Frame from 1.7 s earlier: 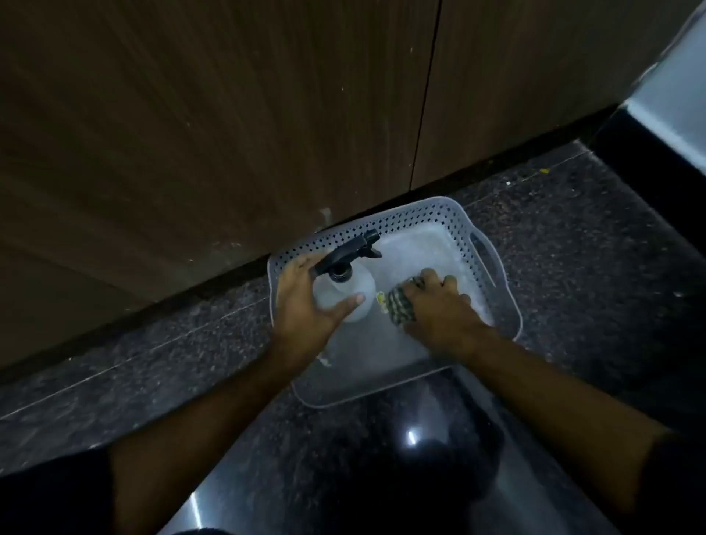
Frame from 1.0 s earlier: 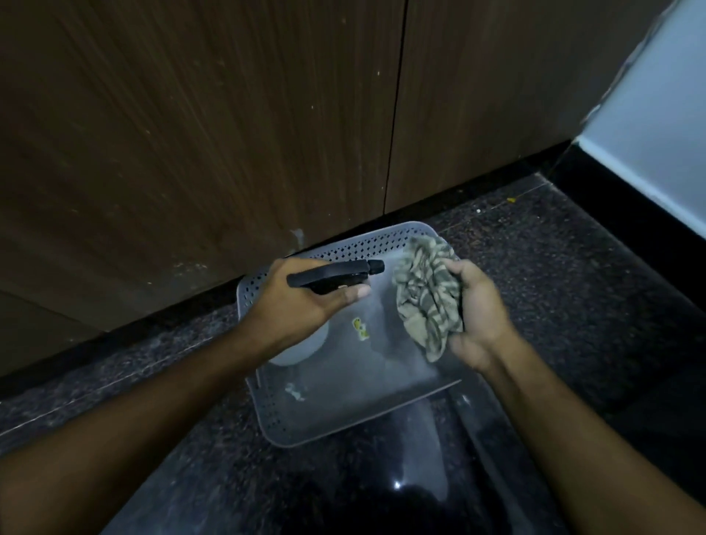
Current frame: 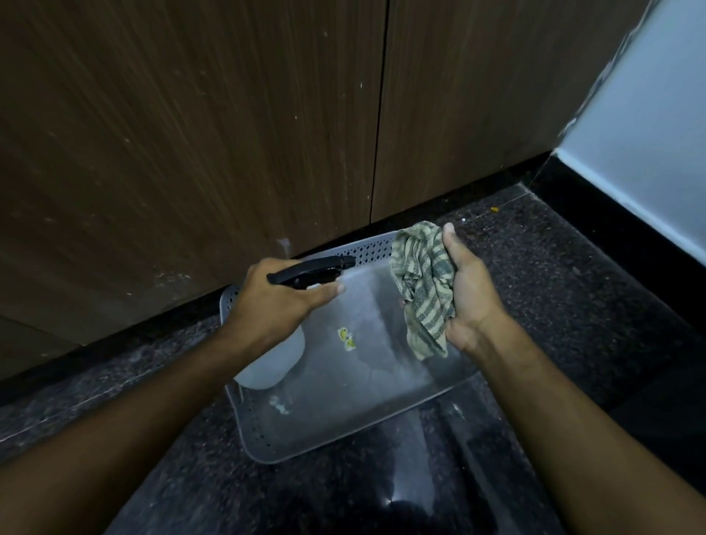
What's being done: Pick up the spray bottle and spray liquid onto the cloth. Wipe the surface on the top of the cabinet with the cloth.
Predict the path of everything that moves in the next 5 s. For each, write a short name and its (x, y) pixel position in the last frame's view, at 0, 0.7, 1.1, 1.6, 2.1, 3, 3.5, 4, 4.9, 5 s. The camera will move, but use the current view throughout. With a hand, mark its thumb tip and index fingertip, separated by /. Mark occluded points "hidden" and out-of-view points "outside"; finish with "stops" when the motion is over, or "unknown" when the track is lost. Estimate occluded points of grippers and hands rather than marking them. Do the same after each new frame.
white spray bottle with black trigger: (280, 331) (298, 337) (274, 336) (280, 334) (274, 332) (281, 324) (287, 331) hidden hidden hidden
green striped cloth: (422, 287) (425, 280) (416, 286) (419, 280) (420, 277) (411, 285) (405, 296) (650, 178) hidden hidden
left hand: (347, 285)/(341, 281) (364, 296)/(351, 299) (337, 269)/(326, 284) (343, 292)/(333, 296) (336, 290)/(325, 297) (340, 275)/(333, 277) (316, 337)/(292, 302) (486, 346)/(572, 386) unknown
right hand: (444, 227)/(399, 248) (447, 218)/(403, 241) (434, 225)/(390, 247) (439, 220)/(394, 240) (442, 216)/(395, 236) (430, 224)/(386, 245) (418, 230)/(378, 256) outside/(612, 98) unknown

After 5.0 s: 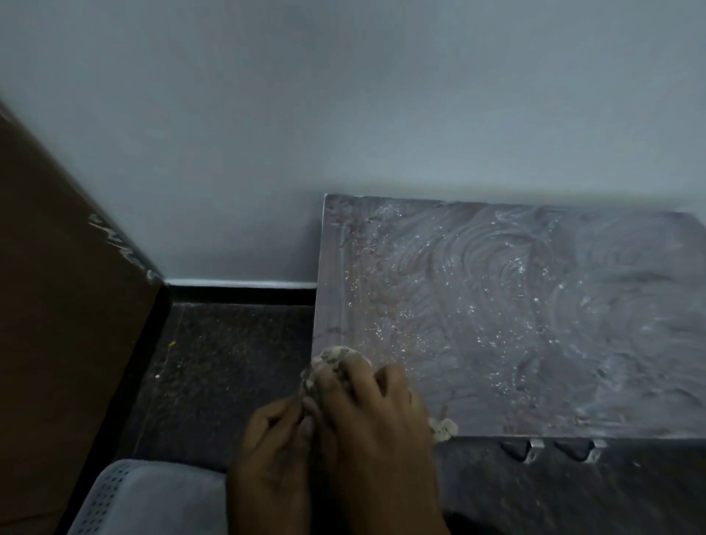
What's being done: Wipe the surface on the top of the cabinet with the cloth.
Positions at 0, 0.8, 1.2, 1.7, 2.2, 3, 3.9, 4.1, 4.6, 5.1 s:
green striped cloth: (364, 386) (384, 416) (357, 398) (389, 399) (383, 400) (395, 407) (480, 371) (467, 394) (479, 387) (413, 390)
left hand: (323, 415)/(319, 397) (284, 386)/(318, 389) (261, 371)/(296, 364) (290, 375)/(299, 361) (301, 382)/(292, 361) (294, 367)/(300, 343) (355, 366)/(329, 331) (365, 365)/(335, 328) (351, 373)/(336, 336) (306, 348)/(303, 322)
right hand: (312, 409)/(320, 371) (332, 433)/(338, 413) (312, 404)/(316, 386) (355, 408)/(362, 395) (353, 416)/(358, 402) (369, 428)/(369, 414) (436, 355)/(448, 358) (437, 396)/(445, 390) (422, 365)/(427, 354) (360, 406)/(356, 383)

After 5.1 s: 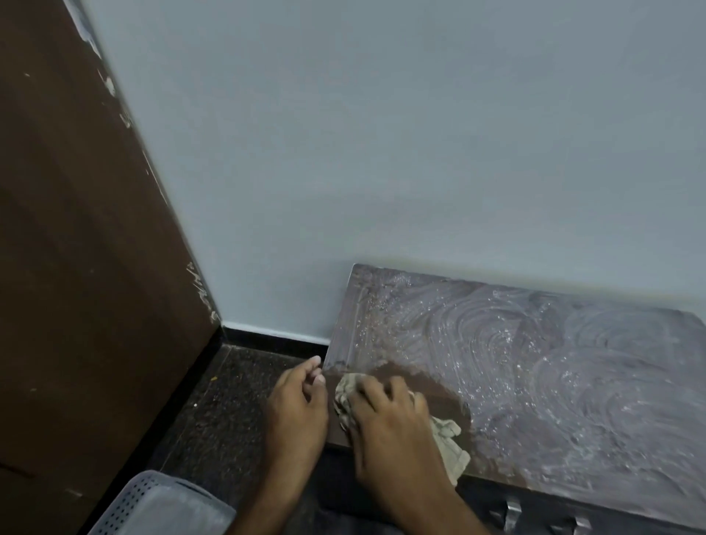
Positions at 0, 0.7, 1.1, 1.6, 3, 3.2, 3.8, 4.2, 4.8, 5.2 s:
green striped cloth: (395, 421) (412, 405) (393, 410) (419, 413) (372, 337) (358, 348) (377, 346) (418, 384) (431, 357) (418, 346)
left hand: (316, 372)/(318, 354) (330, 359)/(327, 347) (321, 355)/(329, 348) (329, 356)/(326, 344) (308, 366)/(320, 348) (310, 363)/(326, 357) (308, 349)/(319, 334) (337, 349)/(337, 328) (352, 335)/(344, 312) (340, 308)/(337, 297)
right hand: (350, 427)/(350, 407) (371, 418)/(372, 393) (355, 419)/(354, 400) (391, 416)/(386, 399) (336, 331)/(335, 318) (327, 346)/(322, 329) (347, 342)/(343, 326) (387, 392)/(380, 367) (392, 350)/(394, 335) (379, 355)/(378, 340)

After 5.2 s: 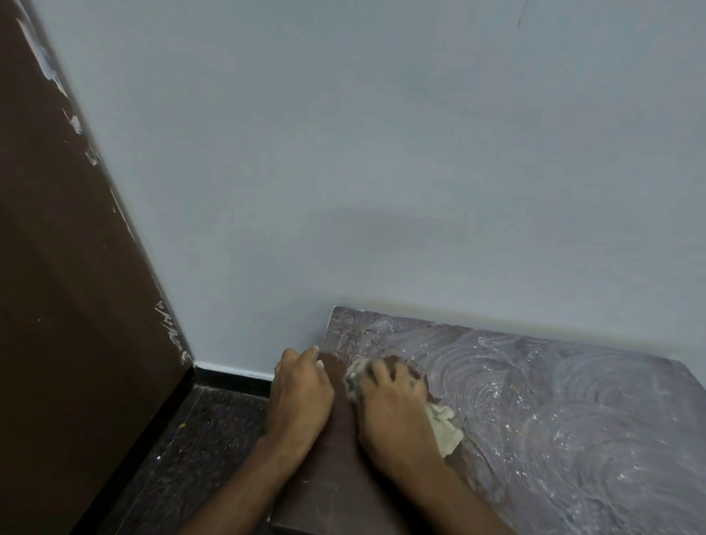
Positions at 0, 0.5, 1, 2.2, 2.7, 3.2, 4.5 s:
green striped cloth: (399, 402) (395, 430) (419, 406) (363, 442) (379, 398) (395, 398) (369, 328)
left hand: (316, 359)/(314, 345) (309, 362)/(313, 353) (288, 379)/(296, 355) (297, 396)/(311, 378) (289, 395)/(303, 386) (306, 381)/(312, 370) (317, 353)/(318, 339)
right hand: (358, 411)/(357, 395) (364, 428)/(357, 407) (391, 381)/(393, 369) (335, 450)/(327, 421) (351, 391)/(345, 367) (357, 385)/(350, 362) (347, 323)/(351, 306)

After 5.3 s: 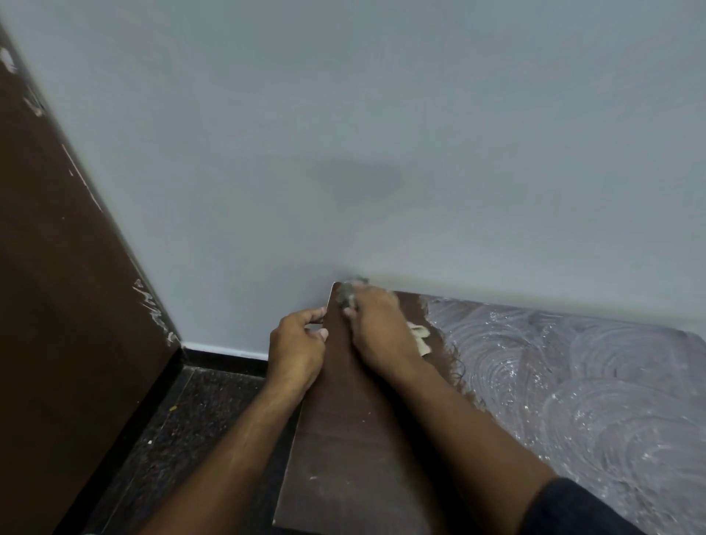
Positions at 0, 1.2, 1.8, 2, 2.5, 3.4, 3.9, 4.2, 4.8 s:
green striped cloth: (378, 314) (340, 418) (358, 482) (393, 441) (385, 474) (406, 352) (412, 339) (418, 388) (437, 472)
left hand: (322, 328)/(321, 307) (261, 400)/(264, 388) (293, 415)/(297, 410) (307, 421)/(294, 396) (326, 410)/(307, 377) (357, 316)/(352, 295) (360, 320)/(353, 297) (358, 320)/(353, 297) (368, 314)/(354, 298)
right hand: (352, 313)/(351, 296) (305, 426)/(302, 386) (348, 510)/(338, 459) (367, 452)/(363, 407) (365, 493)/(360, 444) (384, 355)/(389, 332) (390, 339)/(400, 313) (395, 393)/(396, 360) (412, 461)/(416, 435)

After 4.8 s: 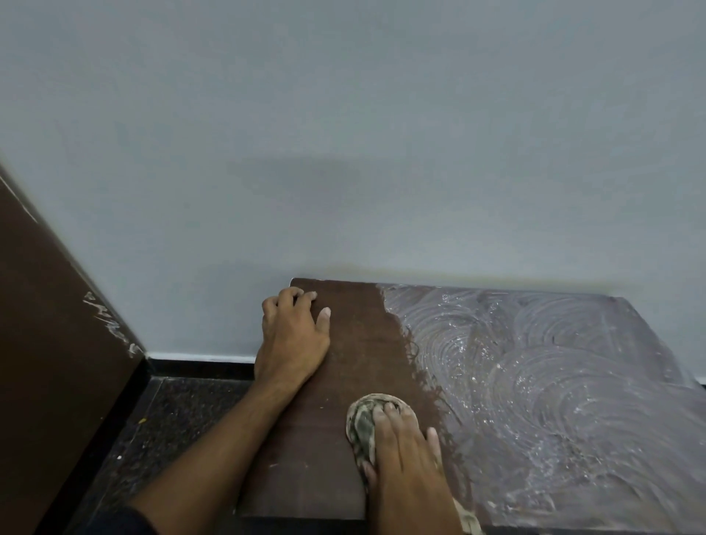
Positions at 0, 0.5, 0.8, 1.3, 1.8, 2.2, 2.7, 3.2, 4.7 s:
green striped cloth: (392, 447) (384, 440) (340, 359) (375, 347) (408, 321) (420, 303) (407, 313) (403, 391) (534, 421)
left hand: (324, 306)/(312, 292) (285, 333)/(283, 309) (283, 331)/(279, 307) (334, 322)/(335, 302) (353, 315)/(356, 295) (371, 310)/(371, 291) (372, 308)/(371, 291) (366, 328)/(367, 310) (470, 410)/(470, 388)
right hand: (367, 439)/(372, 415) (364, 461)/(360, 422) (325, 362)/(322, 328) (360, 343)/(364, 320) (395, 312)/(402, 287) (408, 297)/(408, 276) (385, 309)/(382, 286) (369, 392)/(363, 348) (524, 425)/(517, 382)

